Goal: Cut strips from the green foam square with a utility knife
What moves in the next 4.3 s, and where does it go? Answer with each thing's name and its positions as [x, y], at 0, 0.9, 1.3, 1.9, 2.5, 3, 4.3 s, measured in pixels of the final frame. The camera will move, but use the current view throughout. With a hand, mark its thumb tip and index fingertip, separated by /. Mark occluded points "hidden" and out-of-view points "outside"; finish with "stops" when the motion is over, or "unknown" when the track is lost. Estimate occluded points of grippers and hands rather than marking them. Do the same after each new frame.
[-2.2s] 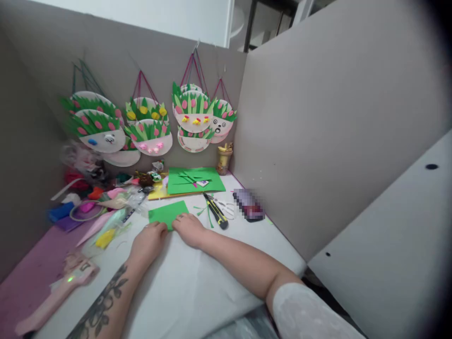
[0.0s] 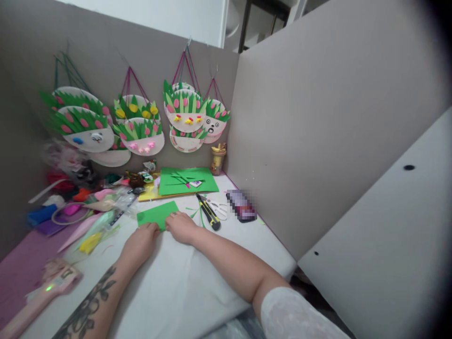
left hand: [158, 231]/[157, 235] [157, 230]/[157, 234] [157, 230]/[157, 235] [157, 230]/[157, 235] [150, 234]/[152, 238] [153, 231]/[152, 236] [137, 239]/[137, 243]
right hand: [167, 228]/[167, 227] [167, 227]/[168, 227] [167, 227]/[167, 227] [167, 227]/[167, 227] [179, 221]/[179, 222] [173, 223]/[173, 225] [185, 217]/[182, 216]

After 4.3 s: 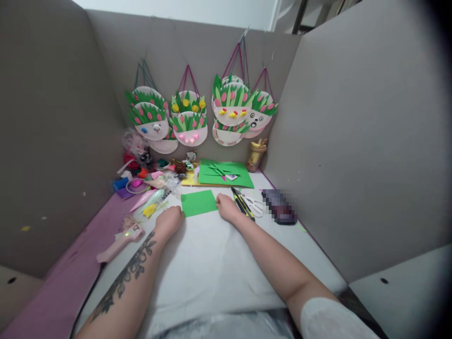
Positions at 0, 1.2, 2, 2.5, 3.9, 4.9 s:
left hand: [180, 213]/[179, 217] [188, 211]/[186, 213] [186, 217]/[189, 219] [177, 216]/[181, 216] [189, 215]/[195, 215] [185, 212]/[187, 217]
right hand: [220, 205]/[217, 203] [207, 208]/[207, 206] [216, 213]/[211, 213] [221, 212]/[219, 211] [211, 212]/[211, 213] [209, 207]/[210, 209]

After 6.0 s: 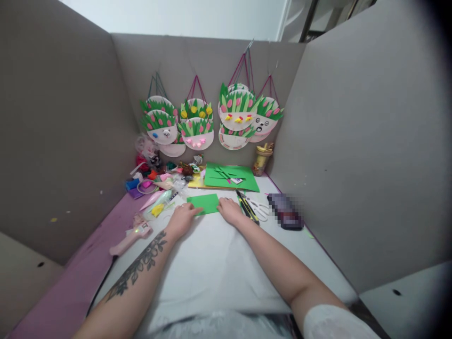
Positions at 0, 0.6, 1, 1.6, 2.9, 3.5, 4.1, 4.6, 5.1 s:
black and yellow utility knife: [248, 208] [248, 208] [248, 208] [248, 208] [241, 201] [233, 211] [232, 213] [229, 215] [234, 209]
left hand: [194, 214]/[199, 211] [195, 217]/[195, 218] [182, 219]/[184, 222] [195, 220]/[197, 220] [198, 214]/[200, 216] [199, 210]/[207, 210] [205, 213]/[210, 212] [200, 212]/[207, 210] [205, 210]/[211, 209]
right hand: [218, 207]/[219, 204] [222, 215]/[214, 212] [228, 215]/[223, 211] [210, 222]/[203, 213] [240, 210]/[245, 204] [241, 215]/[232, 207] [242, 214]/[233, 210] [238, 217]/[229, 210] [243, 211]/[233, 205]

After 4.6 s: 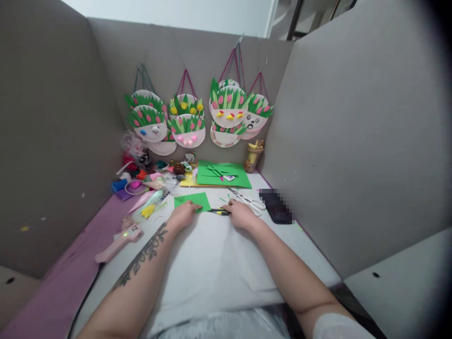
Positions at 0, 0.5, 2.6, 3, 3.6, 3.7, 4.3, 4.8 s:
black and yellow utility knife: [222, 213] [227, 207] [228, 202] [230, 204] [229, 203] [229, 205] [227, 208] [226, 208]
right hand: [232, 215]/[222, 208] [236, 208]/[226, 203] [237, 205]/[230, 199] [241, 207]/[232, 200] [241, 207]/[232, 200] [240, 208]/[230, 201] [237, 210]/[227, 203] [236, 210]/[226, 205]

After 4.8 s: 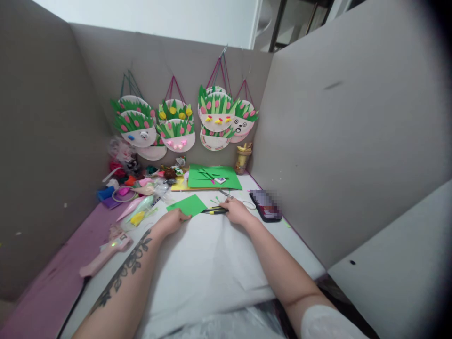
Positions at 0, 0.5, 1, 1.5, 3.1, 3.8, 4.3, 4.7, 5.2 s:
black and yellow utility knife: [218, 211] [213, 214] [219, 214] [219, 214] [215, 215] [210, 215] [203, 222] [202, 223] [198, 223]
right hand: [227, 212]/[218, 207] [226, 215]/[217, 204] [279, 221]/[268, 210] [271, 211]/[267, 203] [221, 214]/[218, 204] [218, 217]/[210, 212] [212, 222]/[204, 216] [210, 222]/[202, 217] [207, 223]/[199, 218]

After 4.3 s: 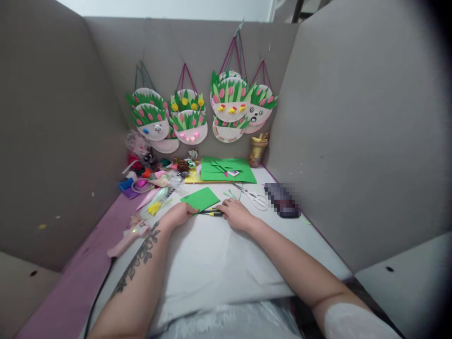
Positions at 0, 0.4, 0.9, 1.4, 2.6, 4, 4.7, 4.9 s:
black and yellow utility knife: [215, 214] [214, 215] [211, 215] [206, 218] [237, 199] stops
narrow green foam strip: hidden hidden hidden hidden [224, 196] [205, 200] stops
right hand: [225, 214]/[216, 208] [223, 214]/[214, 209] [220, 215]/[212, 210] [214, 220]/[207, 214] [224, 200]/[223, 196] [221, 210]/[221, 202] [220, 208]/[223, 210] [221, 207]/[223, 209]

